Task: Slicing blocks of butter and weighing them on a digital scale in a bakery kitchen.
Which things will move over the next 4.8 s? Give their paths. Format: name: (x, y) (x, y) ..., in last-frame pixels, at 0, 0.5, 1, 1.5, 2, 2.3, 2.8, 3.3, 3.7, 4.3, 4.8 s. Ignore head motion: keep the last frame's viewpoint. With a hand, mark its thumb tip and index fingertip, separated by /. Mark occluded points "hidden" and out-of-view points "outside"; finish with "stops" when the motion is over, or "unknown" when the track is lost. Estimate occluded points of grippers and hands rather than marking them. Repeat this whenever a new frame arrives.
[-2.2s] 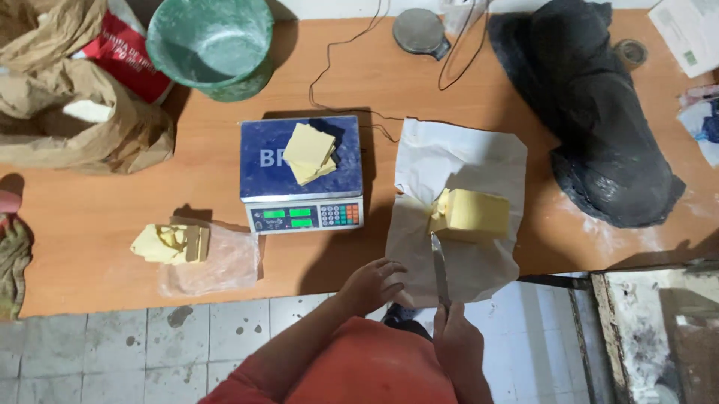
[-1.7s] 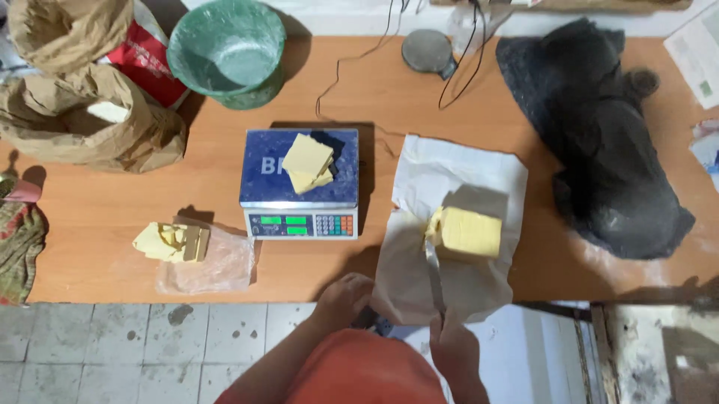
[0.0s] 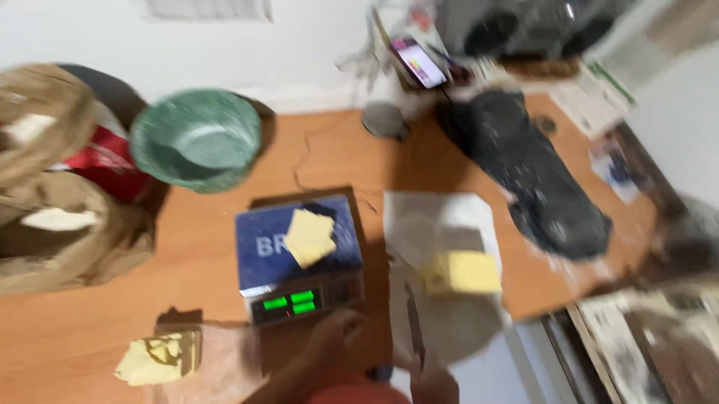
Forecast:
kitchen knife: (415, 325) (473, 361) (495, 357) (461, 329) (442, 331) (436, 331) (374, 283) (329, 261) (330, 264) (344, 271) (376, 297)
small butter scrap: hidden hidden hidden hidden hidden hidden hidden hidden hidden (315, 235) (298, 292)
thin butter offcut: (431, 275) (428, 279) (426, 283) (318, 241) (317, 242) (317, 242) (317, 242) (317, 242) (317, 242) hidden hidden
left hand: (360, 332)/(363, 323) (435, 304)/(429, 297) (419, 278)/(425, 281) (333, 257)/(321, 237) (402, 343)/(400, 327) (386, 332)/(383, 319) (315, 269)/(308, 243) (313, 258)/(310, 244) (315, 255)/(309, 243) (304, 254)/(308, 240) (305, 301)/(303, 296)
right hand: (419, 395)/(426, 394) (472, 391)/(479, 393) (497, 382)/(503, 386) (468, 362)/(470, 359) (450, 364)/(455, 361) (443, 363)/(449, 356) (386, 311)/(389, 308) (338, 293)/(346, 285) (343, 292)/(347, 283) (352, 295)/(361, 296) (380, 324)/(384, 319)

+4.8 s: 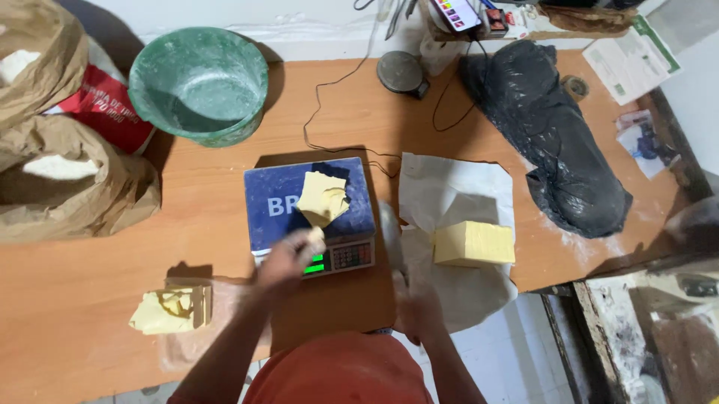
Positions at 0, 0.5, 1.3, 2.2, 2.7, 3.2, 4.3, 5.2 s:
kitchen knife: (394, 249) (432, 275) (424, 293) (374, 233) (366, 234) (359, 231) (381, 203) (428, 257)
small butter scrap: (316, 237) (391, 286) (392, 272) (323, 227) (336, 214) (328, 212) (313, 225) (322, 243)
left hand: (323, 246)/(321, 241) (396, 294)/(396, 287) (396, 283)/(394, 270) (320, 219)/(328, 210) (336, 213)/(338, 209) (330, 212)/(331, 205) (315, 229)/(315, 221) (319, 247)/(319, 245)
right hand: (397, 276)/(400, 271) (436, 303)/(436, 307) (451, 316)/(456, 314) (381, 241)/(382, 264) (377, 253)/(377, 266) (371, 254)/(377, 251) (394, 217)/(396, 229) (438, 261)/(430, 278)

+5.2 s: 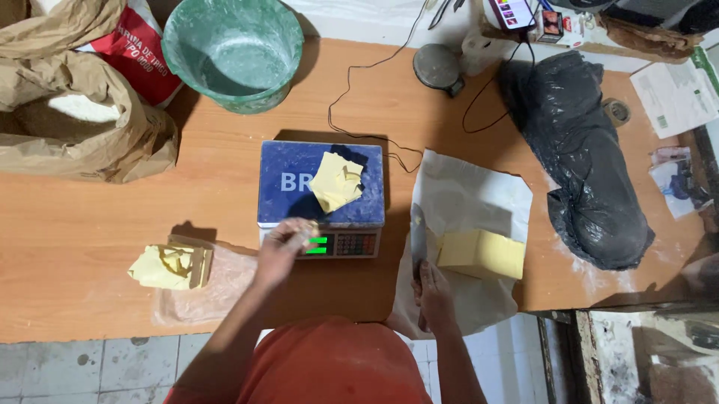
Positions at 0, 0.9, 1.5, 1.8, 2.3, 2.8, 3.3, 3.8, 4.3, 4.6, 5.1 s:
kitchen knife: (418, 256) (555, 317) (526, 308) (511, 303) (487, 296) stops
stack of butter slices: (336, 182) (336, 182) (336, 182) (336, 182) (326, 177) (335, 183) (339, 173) (373, 193) (269, 237) (225, 291) (180, 340)
left hand: (308, 232)/(309, 229) (446, 234)/(439, 228) (360, 300)/(356, 293) (337, 304)/(335, 296) (256, 291)/(259, 280) (322, 232)/(320, 200) (328, 212)/(318, 188) (334, 208)/(320, 180) (271, 268)/(255, 220) (232, 314)/(217, 275) (163, 348)/(184, 325)
right hand: (427, 262)/(417, 278) (560, 325)/(552, 327) (505, 292)/(519, 283) (509, 285)/(523, 283) (304, 207)/(329, 161) (313, 198)/(335, 141) (307, 184)/(349, 145) (364, 187)/(377, 175) (268, 253)/(272, 215) (227, 297)/(228, 269) (211, 332)/(223, 309)

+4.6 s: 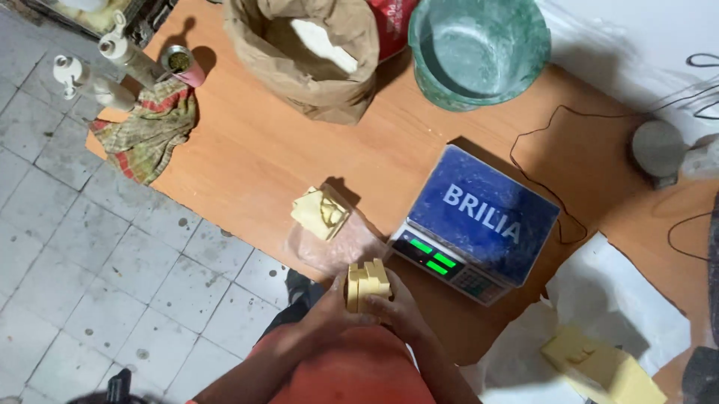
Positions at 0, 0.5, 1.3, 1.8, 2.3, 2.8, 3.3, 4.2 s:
stack of butter slices: (367, 286) (309, 303) (357, 260) (359, 258) (366, 268) stops
left hand: (379, 318)/(372, 271) (300, 307)/(313, 290) (313, 276)/(312, 260) (299, 293)/(301, 279) (323, 298)/(328, 285) (387, 299)/(390, 283) (414, 244)/(395, 232) (436, 316)/(440, 296)
right hand: (370, 294)/(371, 265) (337, 313)/(347, 295) (371, 264)/(369, 255) (373, 271)/(386, 261) (374, 309)/(380, 297) (445, 340)/(450, 330) (473, 323)/(497, 310) outside

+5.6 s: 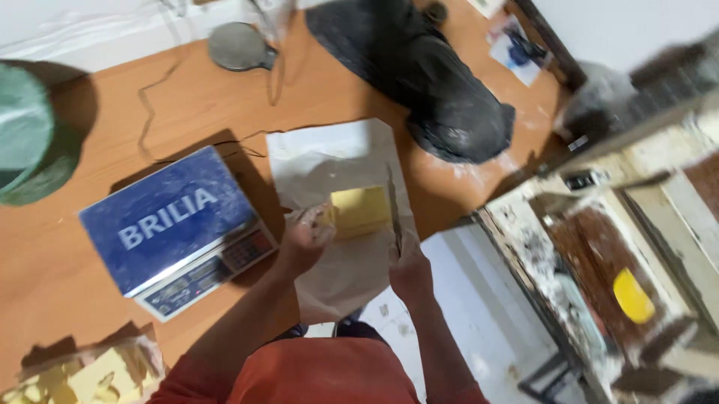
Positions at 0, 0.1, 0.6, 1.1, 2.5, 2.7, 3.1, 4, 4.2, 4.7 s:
kitchen knife: (395, 219) (389, 221) (376, 223) (373, 219) (361, 221) (367, 236) (366, 236) (373, 229) (384, 234) (391, 217)
broad butter slice: hidden hidden hidden hidden (377, 198) (377, 198) (377, 198) (377, 198) (393, 200) (359, 194)
left hand: (332, 224)/(328, 204) (333, 218)/(331, 197) (336, 190)/(367, 179) (336, 189)/(365, 177) (341, 189)/(356, 184) (341, 193)/(354, 186) (350, 202)/(360, 189) (371, 240)/(365, 195) (376, 244)/(369, 198) (365, 250)/(388, 227)
right hand: (394, 245)/(399, 232) (393, 251)/(397, 239) (376, 251)/(383, 258) (373, 247)/(377, 254) (362, 246)/(365, 247) (361, 243)/(366, 241) (360, 246)/(364, 248) (374, 252)/(377, 256) (386, 246)/(389, 252) (395, 224)/(403, 225)

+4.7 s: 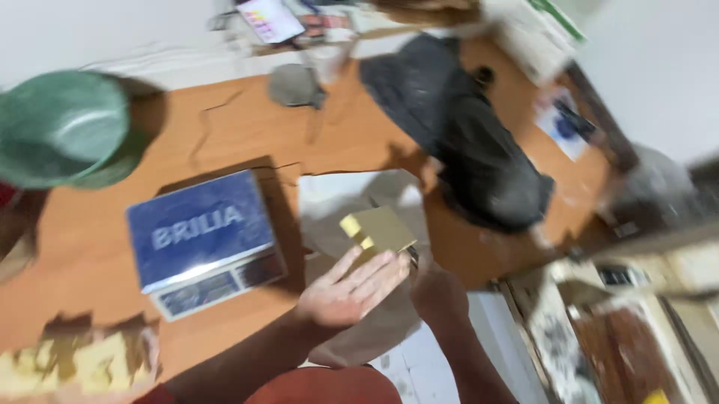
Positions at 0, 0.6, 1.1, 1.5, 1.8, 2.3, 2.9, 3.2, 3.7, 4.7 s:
kitchen knife: (412, 257) (271, 300) (289, 262) (212, 243) (198, 242) (234, 251) (222, 250) (226, 235) (191, 269) (323, 267)
broad butter slice: (380, 230) (128, 332) (97, 270) (156, 247) (148, 244) (147, 251) (141, 249) (107, 233) (141, 235) (157, 243)
short butter slice: hidden hidden hidden hidden hidden hidden (244, 224) (255, 205) (190, 258) (168, 264)
left hand: (378, 282)/(401, 264) (126, 337)/(147, 316) (108, 290)/(113, 273) (170, 262)/(170, 247) (166, 259)/(168, 245) (171, 261)/(170, 248) (160, 246)/(169, 240) (124, 234)/(139, 229) (134, 243)/(169, 233) (168, 246)/(160, 225)
right hand: (415, 264)/(423, 266) (284, 309)/(300, 292) (305, 292)/(314, 278) (224, 273)/(237, 265) (209, 274)/(225, 270) (255, 283)/(252, 261) (238, 280)/(246, 276) (233, 262)/(247, 263) (209, 275)/(207, 302) (329, 280)/(323, 296)

